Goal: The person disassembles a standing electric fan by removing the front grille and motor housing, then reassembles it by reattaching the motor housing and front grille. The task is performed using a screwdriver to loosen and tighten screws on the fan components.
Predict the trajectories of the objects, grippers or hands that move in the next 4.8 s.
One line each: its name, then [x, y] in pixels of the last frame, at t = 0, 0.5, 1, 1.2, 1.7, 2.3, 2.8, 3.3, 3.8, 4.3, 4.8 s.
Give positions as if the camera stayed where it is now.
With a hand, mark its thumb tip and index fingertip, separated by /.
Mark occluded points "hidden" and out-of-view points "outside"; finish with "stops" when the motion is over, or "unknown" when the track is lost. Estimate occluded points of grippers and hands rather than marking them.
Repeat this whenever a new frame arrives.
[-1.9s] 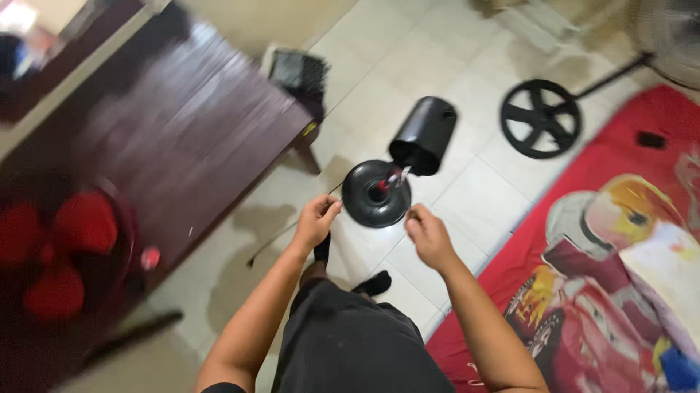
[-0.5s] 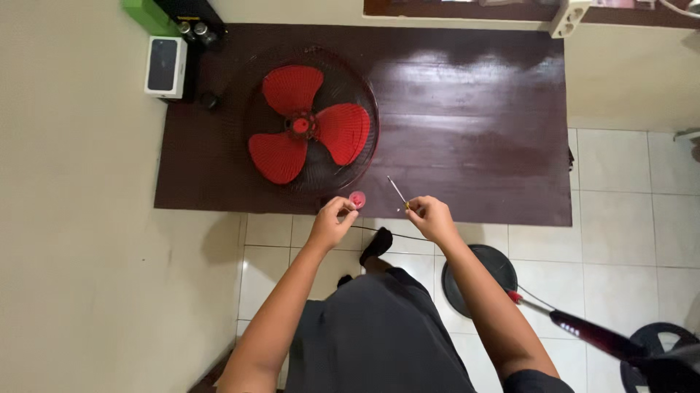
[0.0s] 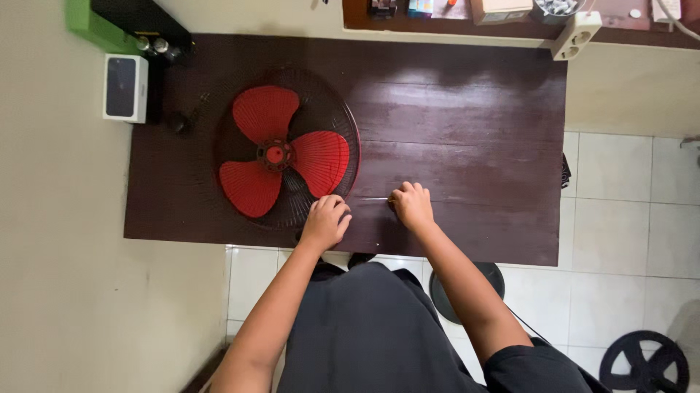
yellow-handled screwdriver: [386, 199] [387, 191] [370, 178] [362, 201] stops
black wire fan grille: [276, 154] [276, 154] [276, 154] [276, 154] [281, 137] [276, 141] [289, 132] [228, 111] [254, 134] [356, 182] [459, 345]
black plastic lock nut: [305, 231] [305, 231] [305, 231] [305, 231] [305, 231] [305, 231] [305, 231] [312, 245] [310, 243] [410, 318] outside
left hand: [349, 218]/[347, 212] [341, 201]/[340, 189] [236, 176]/[232, 171] [203, 170]/[199, 165] [181, 162]/[179, 159] [115, 133]/[128, 120] [131, 149]/[173, 150] [66, 153]/[120, 147] [98, 159]/[147, 157] [228, 158]/[260, 168] [404, 281]/[412, 297]
right hand: [396, 200]/[393, 197] [397, 197]/[396, 185] [376, 175]/[382, 168] [344, 156]/[352, 155] [334, 168]/[341, 157] [332, 179]/[336, 170] [345, 196]/[335, 186] [287, 263]/[294, 257] [286, 266]/[288, 257] [370, 351]/[378, 352] outside

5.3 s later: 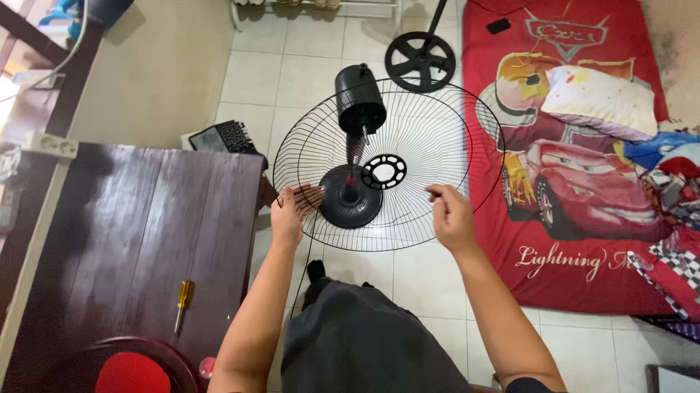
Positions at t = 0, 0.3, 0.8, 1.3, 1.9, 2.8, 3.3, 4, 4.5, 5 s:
black wire fan grille: [384, 171] [375, 156] [358, 137] [358, 135] [358, 125] stops
black plastic lock nut: [436, 200] [404, 180] [373, 155] [368, 147] hidden hidden hidden hidden hidden hidden
left hand: [286, 185]/[307, 186] [277, 167]/[299, 170] [271, 147]/[291, 150] [275, 141]/[292, 143] [277, 133]/[294, 135] [278, 139]/[294, 139] stops
right hand: [438, 196]/[427, 187] [390, 184]/[394, 168] [354, 155]/[373, 140] [354, 146]/[371, 141] [347, 133]/[366, 137] [346, 126]/[364, 132] stops

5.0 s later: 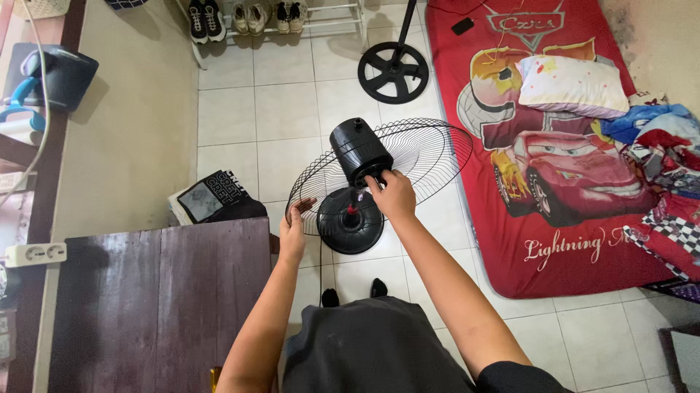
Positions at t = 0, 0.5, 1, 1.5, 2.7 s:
right hand: [366, 179]/[381, 182] [367, 180]/[381, 184] [367, 179]/[382, 183] [367, 180]/[381, 182] [407, 170]/[399, 185]

